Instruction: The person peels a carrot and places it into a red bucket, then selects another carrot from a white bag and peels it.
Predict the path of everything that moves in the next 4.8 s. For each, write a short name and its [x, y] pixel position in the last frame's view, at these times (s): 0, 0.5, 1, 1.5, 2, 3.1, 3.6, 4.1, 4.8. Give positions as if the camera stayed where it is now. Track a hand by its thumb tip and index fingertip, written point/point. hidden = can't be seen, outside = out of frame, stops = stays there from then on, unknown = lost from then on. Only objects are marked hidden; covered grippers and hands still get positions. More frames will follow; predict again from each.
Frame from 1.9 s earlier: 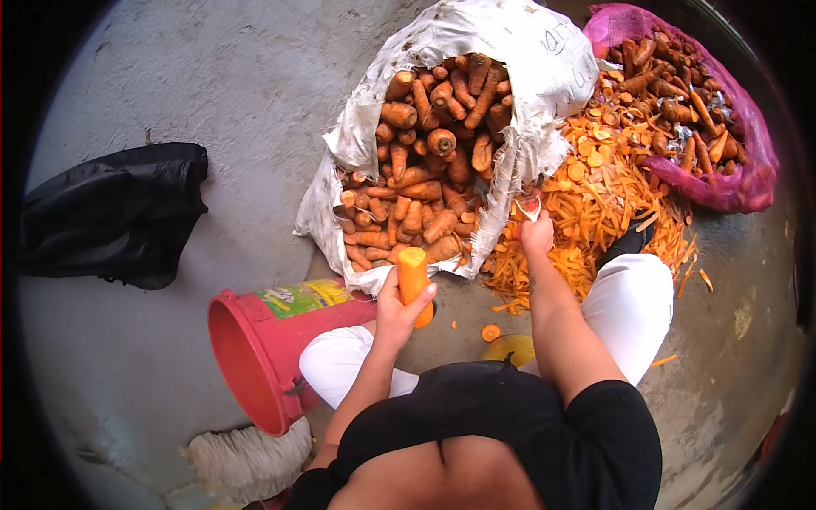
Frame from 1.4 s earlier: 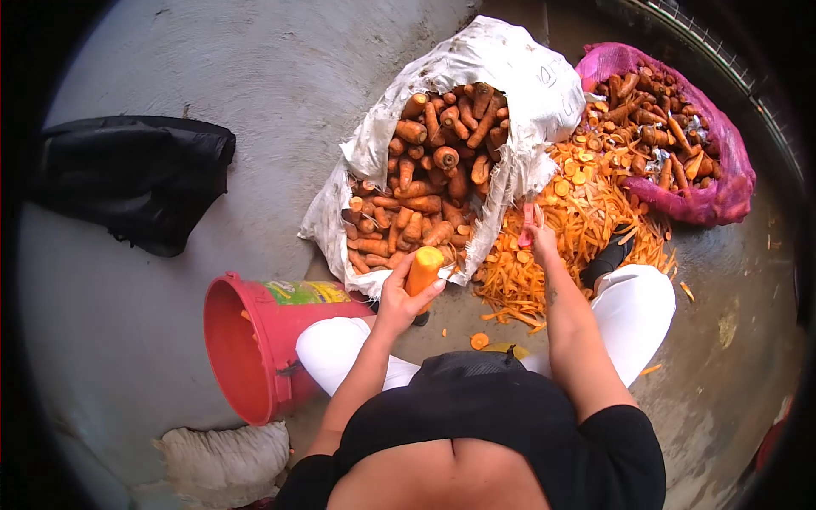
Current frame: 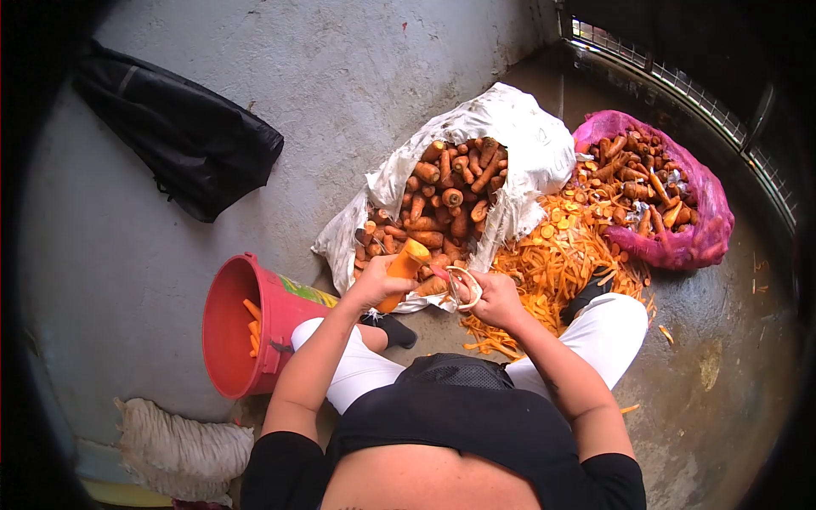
large peeled carrot: [402, 272] [402, 272] [403, 263] [405, 269] [401, 280] [430, 259] [440, 281] [415, 253] [410, 251]
red-handled knife: [439, 270] [436, 268] [438, 268] [436, 267] [437, 271] [466, 247] [456, 241] [452, 256] [438, 260]
white vegetable peeler: [463, 287] [460, 284] [459, 284] [458, 282] [458, 283] [481, 265] [475, 252] [470, 272] [458, 280]
left hand: [419, 284]/[415, 273] [417, 285]/[415, 276] [411, 279]/[406, 264] [413, 284]/[407, 274] [415, 293]/[415, 285] [394, 243]/[427, 242] [456, 297]/[458, 281] [419, 264]/[408, 244] [415, 260]/[404, 246]
right hand: [453, 289]/[459, 283] [449, 285]/[452, 278] [447, 283]/[449, 279] [447, 283]/[452, 282] [448, 285]/[456, 284] [455, 264]/[463, 265] [454, 273]/[449, 241] [459, 270]/[458, 256] [448, 279]/[448, 272]

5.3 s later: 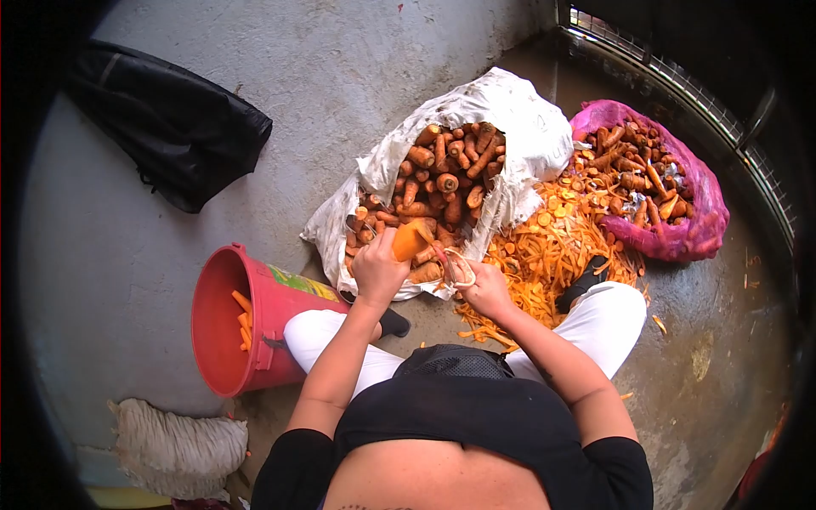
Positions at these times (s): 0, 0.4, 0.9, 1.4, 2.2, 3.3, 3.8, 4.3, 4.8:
large peeled carrot: [408, 242] [405, 245] [407, 249] [410, 251] [425, 282] [417, 274] [423, 274] [422, 287] [414, 284]
red-handled knife: [439, 249] [435, 248] [438, 253] [440, 257] [468, 251] [482, 235] [453, 275] [450, 278] [529, 228]
white vegetable peeler: [458, 269] [457, 268] [457, 267] [456, 269] [481, 262] [507, 252] [479, 288] [476, 287] [534, 236]
left hand: [405, 250]/[397, 237] [401, 253]/[394, 239] [419, 263]/[408, 248] [413, 271]/[403, 251] [424, 314]/[437, 296] [427, 303]/[431, 283] [427, 302]/[441, 283] [423, 316]/[433, 305] [419, 318]/[424, 302]
right hand: [449, 269]/[452, 269] [446, 273]/[451, 274] [447, 273]/[454, 275] [446, 275]/[456, 278] [475, 268]/[487, 270] [493, 252]/[490, 241] [469, 288]/[475, 277] [464, 289]/[465, 275] [528, 235]/[536, 245]

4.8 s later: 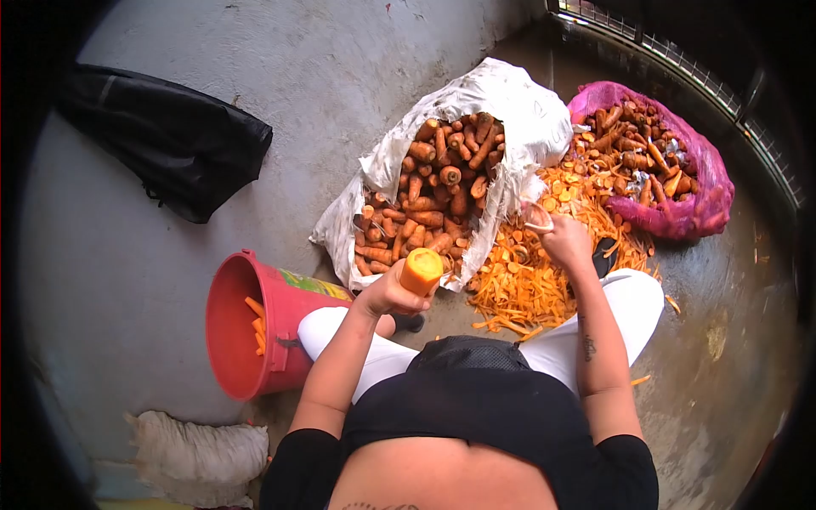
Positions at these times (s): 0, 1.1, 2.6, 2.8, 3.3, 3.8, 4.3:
large peeled carrot: [420, 273] [428, 247] [425, 243] [423, 244] [431, 265] [430, 258] [431, 250]
red-handled knife: [532, 212] [451, 256] [461, 250] [459, 250] [459, 257] [507, 222] [451, 258]
white vegetable peeler: [537, 219] [475, 274] [485, 267] [483, 267] [484, 269] [513, 229] [478, 274]
left hand: [426, 307]/[430, 290] [435, 259]/[427, 242] [441, 258]/[435, 243] [437, 261]/[431, 245] [438, 293]/[438, 282] [442, 281]/[441, 270] [442, 259]/[429, 244]
right hand: [530, 218]/[540, 228] [464, 269]/[477, 266] [474, 267]/[481, 258] [472, 266]/[480, 258] [474, 268]/[481, 263] [508, 229]/[532, 242] [465, 275]/[474, 267]

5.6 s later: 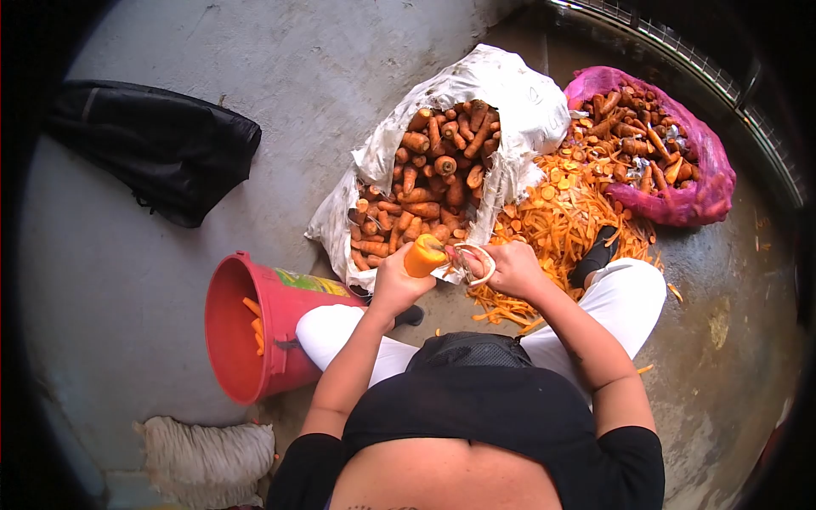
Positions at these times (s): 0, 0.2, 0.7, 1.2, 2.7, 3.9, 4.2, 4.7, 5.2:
large peeled carrot: [423, 256] [426, 262] [414, 246] [413, 243] [423, 251] [423, 252] [418, 253] stops
red-handled knife: [451, 251] [482, 219] [466, 232] [441, 254] [445, 253] [468, 244] [442, 261] [439, 260] [452, 257]
white vegetable peeler: [474, 263] [496, 231] [488, 250] [462, 271] [465, 268] [489, 263] [466, 279] [461, 278] [467, 267]
left hand: [431, 275]/[431, 255] [436, 284]/[438, 264] [430, 255]/[407, 238] [427, 251]/[405, 242] [434, 263]/[424, 244] [439, 264]/[417, 246] [424, 259]/[407, 246] [424, 261]/[407, 252] [424, 266]/[414, 255]
right hand: [463, 263]/[480, 262] [490, 231]/[506, 239] [479, 247]/[469, 230] [452, 271]/[451, 261] [457, 263]/[464, 259] [477, 259]/[479, 250] [453, 276]/[458, 270] [449, 276]/[457, 271] [459, 263]/[477, 276]

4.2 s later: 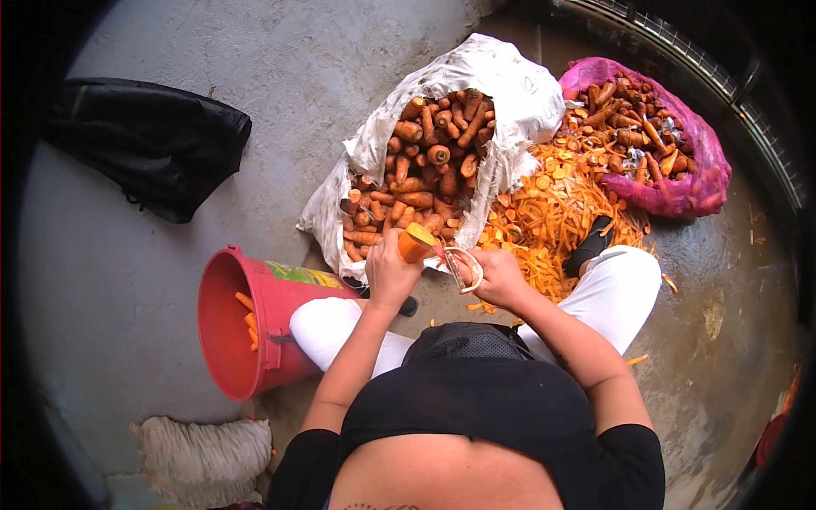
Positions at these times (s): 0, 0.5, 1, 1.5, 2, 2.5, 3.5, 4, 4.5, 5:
large peeled carrot: [413, 244] [412, 242] [410, 247] [402, 247] [411, 263] [405, 263] [408, 272] [420, 285] [415, 259] [347, 253]
red-handled knife: [439, 251] [435, 250] [448, 247] [434, 250] [452, 226] [446, 251] [463, 241] [485, 204] [531, 193] [507, 238]
white vegetable peeler: [463, 269] [458, 268] [463, 257] [464, 271] [469, 237] [475, 267] [491, 259] [495, 216] [540, 203] [509, 243]
left hand: [420, 250]/[402, 236] [419, 251]/[402, 242] [420, 256]/[409, 245] [413, 258]/[404, 240] [424, 273]/[414, 253] [423, 285]/[419, 269] [414, 303]/[419, 287] [419, 321]/[433, 296] [427, 273]/[402, 250] [328, 239]/[354, 238]
right hand: [451, 267]/[455, 260] [446, 267]/[453, 262] [456, 253]/[473, 266] [449, 268]/[452, 256] [462, 240]/[485, 248] [458, 264]/[460, 255] [474, 254]/[473, 244] [487, 215]/[511, 225] [525, 199]/[526, 198] [507, 242]/[531, 241]

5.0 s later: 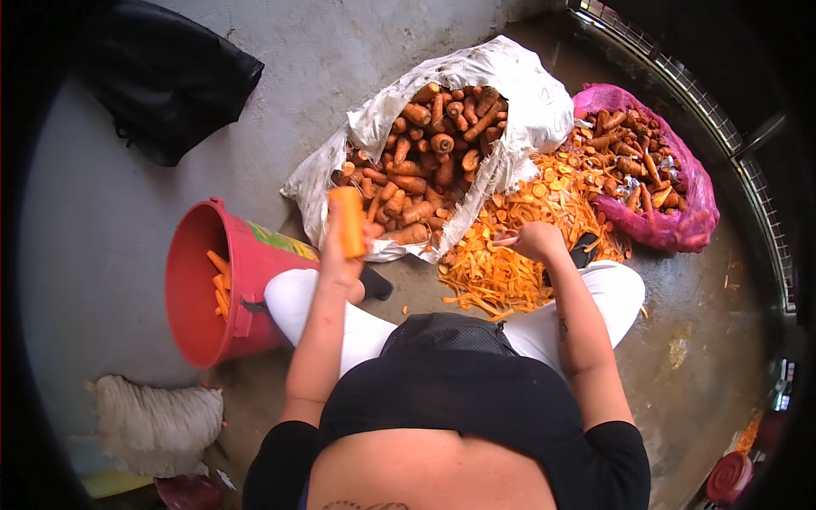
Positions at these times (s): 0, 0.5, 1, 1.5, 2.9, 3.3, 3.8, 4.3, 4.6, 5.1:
large peeled carrot: [348, 222] [187, 259] hidden hidden hidden hidden hidden hidden hidden hidden
red-handled knife: [505, 236] [492, 242] [483, 241] [476, 231] [441, 81] [438, 80] [400, 90] [447, 128] [421, 197] [374, 197]
white vegetable peeler: [506, 241] [493, 247] [485, 245] [478, 236] hidden hidden [409, 86] [452, 143] [430, 208] [388, 220]
large unpeeled carrot: hidden hidden hidden hidden [427, 95] [423, 93] [380, 134] [372, 177] [369, 180] [342, 185]
left hand: [331, 203]/[357, 208] [178, 244]/[185, 246] [198, 229]/[175, 227] [360, 201]/[356, 190] [359, 183]/[356, 178] [362, 180]/[359, 173] [348, 138]/[358, 132] [374, 196]/[358, 166] [370, 201]/[353, 172] [351, 200]/[331, 172]
right hand: [505, 240]/[526, 243] [484, 249]/[516, 248] [473, 248]/[505, 245] [474, 239]/[496, 237] [427, 87]/[442, 94] [424, 86]/[440, 94] [395, 110]/[405, 104] [433, 142]/[443, 151] [418, 200]/[419, 214] [384, 222]/[373, 200]

